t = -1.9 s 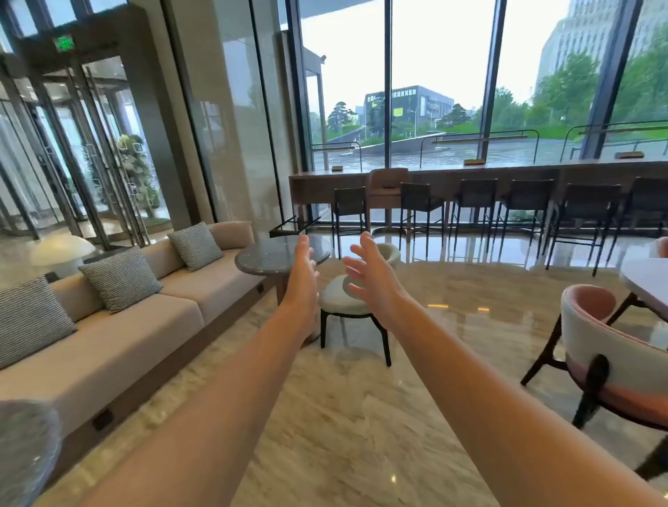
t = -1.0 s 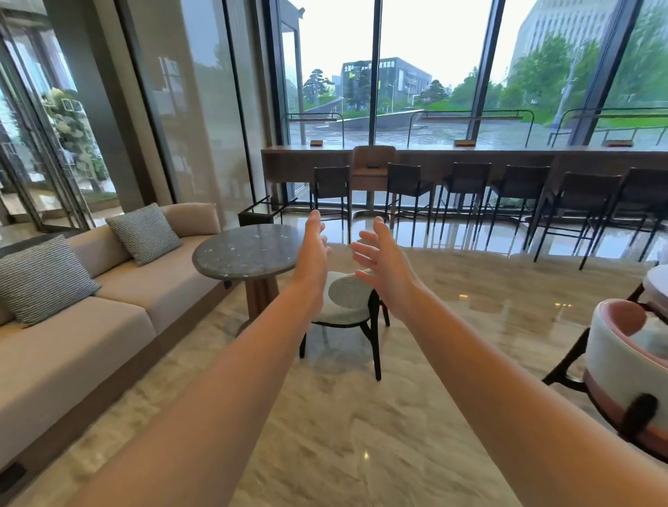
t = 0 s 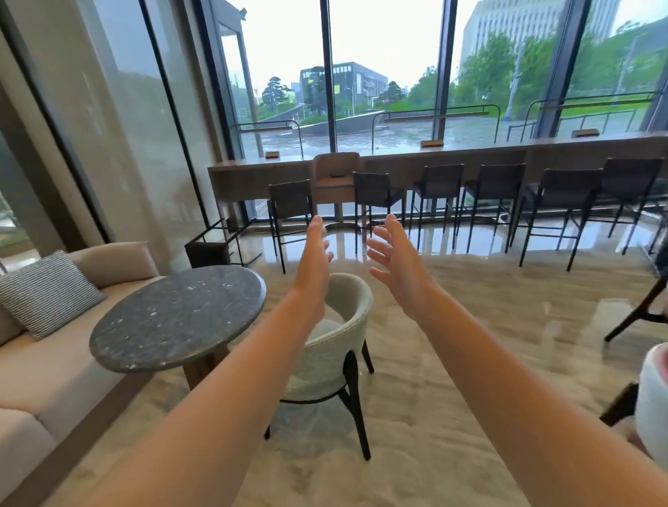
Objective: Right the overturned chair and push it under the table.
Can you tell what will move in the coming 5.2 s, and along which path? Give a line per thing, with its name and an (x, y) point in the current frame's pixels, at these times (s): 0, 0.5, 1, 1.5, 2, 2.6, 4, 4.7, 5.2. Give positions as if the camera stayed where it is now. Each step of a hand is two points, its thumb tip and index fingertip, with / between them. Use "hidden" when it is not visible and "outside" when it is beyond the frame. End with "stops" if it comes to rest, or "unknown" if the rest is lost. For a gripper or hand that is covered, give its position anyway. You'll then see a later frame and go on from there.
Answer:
left hand: (318, 217)/(325, 224) (378, 181)/(384, 190) (430, 171)/(434, 179) (439, 156)/(442, 163) (443, 143)/(448, 150) (441, 136)/(441, 142) (328, 134)/(324, 140) (290, 152)/(285, 159) (277, 167)/(275, 173)
right hand: (386, 218)/(374, 228) (420, 185)/(417, 195) (467, 174)/(461, 184) (469, 160)/(464, 168) (467, 145)/(465, 153) (464, 137)/(459, 144) (344, 135)/(338, 141) (302, 150)/(296, 156) (289, 161)/(284, 168)

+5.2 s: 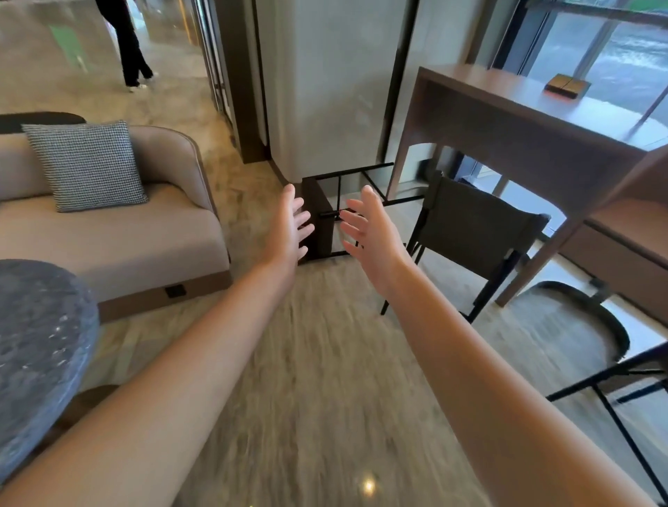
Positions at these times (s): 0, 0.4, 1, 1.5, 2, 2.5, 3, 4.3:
left hand: (290, 188)/(304, 197) (310, 151)/(318, 163) (262, 108)/(267, 120) (223, 83)/(232, 95) (216, 67)/(223, 84) (228, 66)/(234, 78) (249, 67)/(257, 79) (289, 57)/(299, 71)
right hand: (362, 188)/(347, 201) (363, 155)/(348, 169) (301, 112)/(287, 121) (259, 84)/(253, 96) (247, 79)/(243, 90) (257, 70)/(254, 81) (273, 72)/(272, 82) (306, 67)/(307, 77)

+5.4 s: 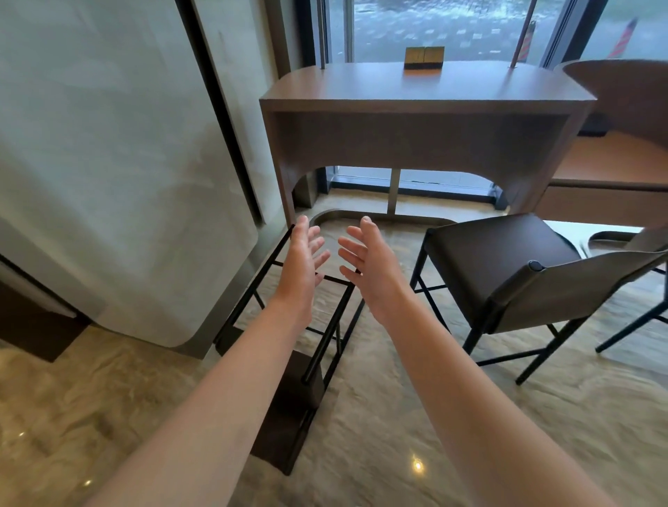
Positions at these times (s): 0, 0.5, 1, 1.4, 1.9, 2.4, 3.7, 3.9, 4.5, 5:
left hand: (303, 218)/(320, 223) (248, 241)/(267, 245) (111, 280)/(141, 282) (76, 324)/(105, 326) (115, 349)/(135, 352) (148, 376)/(162, 379) (220, 428)/(229, 432) (223, 428)/(231, 431) (231, 434)/(233, 437) (231, 437)/(233, 441)
right hand: (361, 220)/(345, 227) (311, 238)/(301, 247) (176, 266)/(178, 274) (143, 296)/(148, 307) (177, 326)/(174, 337) (205, 363)/(201, 371) (247, 420)/(245, 425) (248, 423)/(246, 428) (254, 431)/(252, 433) (254, 447)/(247, 457)

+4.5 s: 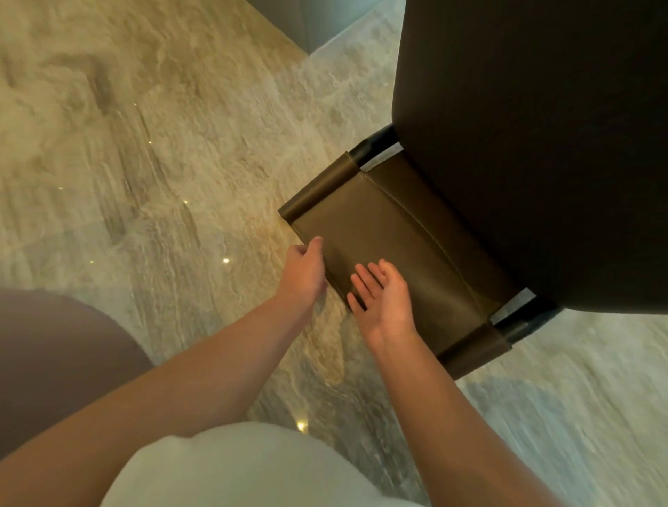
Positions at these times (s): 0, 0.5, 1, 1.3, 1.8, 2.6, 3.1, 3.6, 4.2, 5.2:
dark brown leather bar stool with black legs: (511, 167) (511, 167) (512, 175) (508, 175) (514, 172) (582, 156) outside outside hidden hidden
left hand: (318, 236)/(319, 246) (314, 243)/(315, 254) (325, 259)/(329, 261) (330, 261)/(333, 262) (328, 263)/(331, 264) (362, 275)/(373, 277) (496, 352)/(523, 360) unknown
right hand: (375, 263)/(364, 264) (358, 296)/(334, 306) (357, 291)/(339, 295) (365, 292)/(348, 294) (367, 293)/(352, 293) (429, 319)/(400, 317) outside/(667, 477) unknown

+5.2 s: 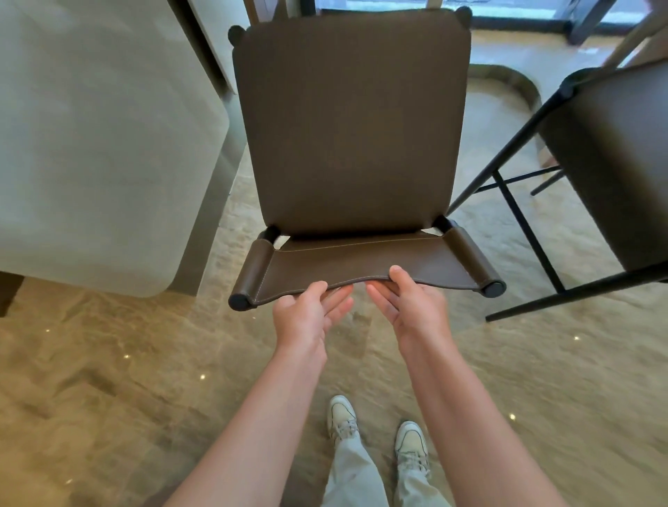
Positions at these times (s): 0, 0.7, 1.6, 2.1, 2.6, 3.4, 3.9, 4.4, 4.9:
dark brown leather bar stool with black legs: (353, 146) (346, 54) outside outside outside outside outside outside outside
left hand: (325, 286)/(319, 285) (314, 175)/(309, 174) (302, 11)/(303, 13) (299, 0)/(302, 8) (303, 4)/(305, 15) (282, 16)/(290, 38) outside outside outside
right hand: (389, 270)/(383, 278) (385, 158)/(378, 166) outside/(364, 25) outside outside/(365, 0) (356, 15)/(348, 10) outside outside outside

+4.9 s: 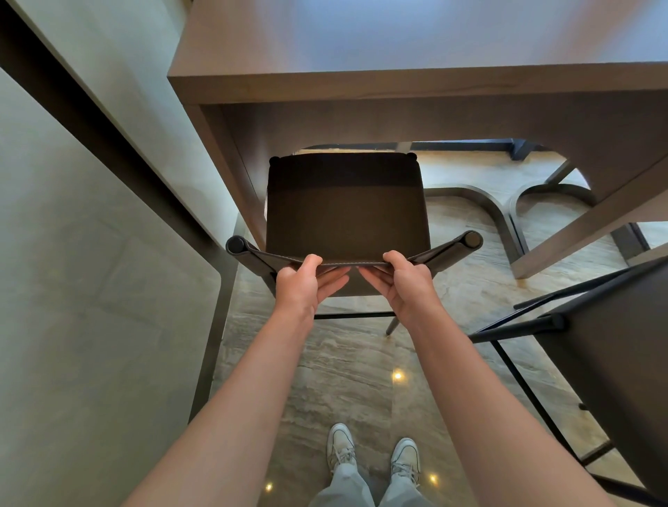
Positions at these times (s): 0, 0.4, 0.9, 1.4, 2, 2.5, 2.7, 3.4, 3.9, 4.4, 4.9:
dark brown leather bar stool with black legs: (348, 217) (346, 213) (348, 215) (370, 237) (370, 237) (370, 237) (370, 237) (370, 237) hidden hidden hidden
left hand: (320, 260)/(325, 258) (320, 252)/(326, 252) (315, 244)/(320, 246) (356, 191)/(353, 166) outside outside outside unknown
right hand: (380, 256)/(373, 259) (380, 249)/(373, 253) (393, 245)/(389, 250) (472, 212)/(454, 191) outside unknown

